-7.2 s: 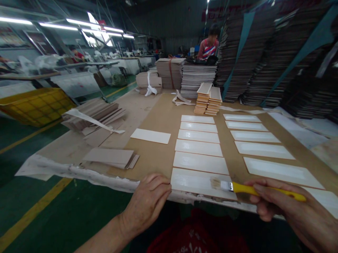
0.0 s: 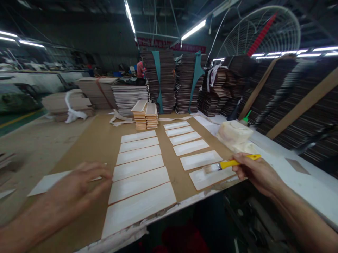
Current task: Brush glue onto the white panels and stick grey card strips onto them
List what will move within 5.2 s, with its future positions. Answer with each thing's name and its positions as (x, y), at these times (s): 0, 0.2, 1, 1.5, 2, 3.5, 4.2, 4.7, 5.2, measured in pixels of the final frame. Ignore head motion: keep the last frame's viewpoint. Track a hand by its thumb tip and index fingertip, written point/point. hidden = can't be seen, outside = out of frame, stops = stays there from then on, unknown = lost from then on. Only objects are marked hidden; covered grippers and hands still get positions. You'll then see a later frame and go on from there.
yellow-handled glue brush: (232, 163) (227, 167) (231, 167) (255, 161) (245, 154) (234, 148) (208, 143) (192, 141) (203, 138)
right hand: (234, 154)/(231, 159) (228, 158)/(225, 163) (230, 160)/(228, 166) (254, 154)/(252, 158) (245, 149)/(242, 152) (232, 141)/(232, 145) unknown

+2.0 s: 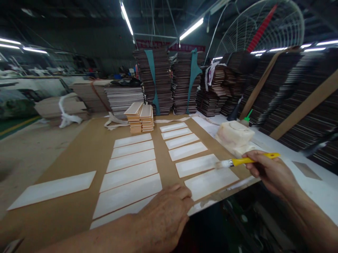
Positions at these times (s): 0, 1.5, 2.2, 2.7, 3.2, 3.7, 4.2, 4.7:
yellow-handled glue brush: (246, 160) (234, 152) (205, 147) (188, 145) (201, 141) (213, 138) (192, 132) (184, 135)
left hand: (186, 217)/(194, 214) (170, 195)/(178, 186) (165, 182)/(175, 176) (164, 175)/(173, 167) (163, 175)/(171, 169) (163, 174)/(171, 169) (161, 166)/(168, 158) (162, 164)/(169, 157)
right hand: (245, 154)/(243, 158) (232, 145)/(232, 149) unknown

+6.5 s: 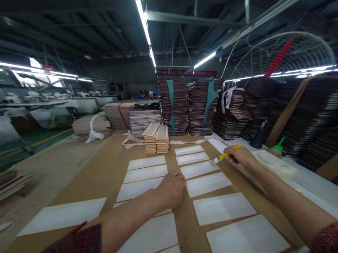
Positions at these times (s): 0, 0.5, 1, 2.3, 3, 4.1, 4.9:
yellow-handled glue brush: (226, 155) (198, 151) (193, 152) (214, 141) (189, 144) (201, 142) (208, 140)
left hand: (176, 193)/(184, 190) (174, 176)/(180, 172) (174, 177)/(180, 173) (172, 170)/(179, 167) (177, 164)/(177, 161) stops
right hand: (222, 146)/(223, 151) (198, 144)/(197, 148) (191, 147)/(192, 150) (211, 137)/(212, 140) (187, 139)/(187, 142) (198, 137)/(199, 139) (206, 136)/(208, 138)

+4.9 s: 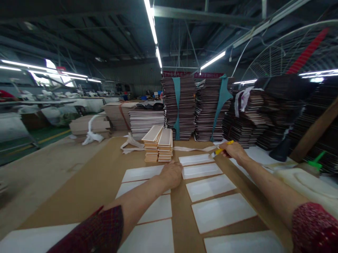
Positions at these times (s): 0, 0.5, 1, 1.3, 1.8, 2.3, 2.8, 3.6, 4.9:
yellow-handled glue brush: (221, 149) (221, 149) (188, 167) (179, 171) (148, 179) (148, 181) (173, 177) (153, 180) (164, 164)
right hand: (219, 143)/(220, 146) (222, 147)/(220, 148) (187, 165)/(182, 165) (180, 168)/(175, 168) (148, 175)/(146, 176) (145, 174)/(146, 179) (172, 172)/(171, 178) (154, 175)/(151, 177) (161, 158)/(163, 163)

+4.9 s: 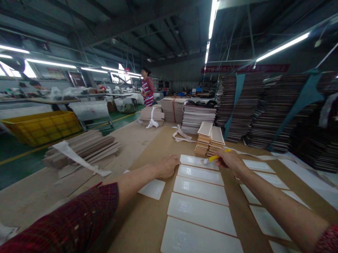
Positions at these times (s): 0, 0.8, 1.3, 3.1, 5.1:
yellow-handled glue brush: (217, 157) (236, 161) (235, 189) (258, 230) hidden
left hand: (172, 168)/(181, 168) (173, 170)/(177, 168) (152, 200)/(164, 204) (152, 224)/(166, 228) outside
right hand: (214, 150)/(215, 156) (235, 156)/(235, 159) (237, 185)/(233, 186) (254, 226)/(251, 224) unknown

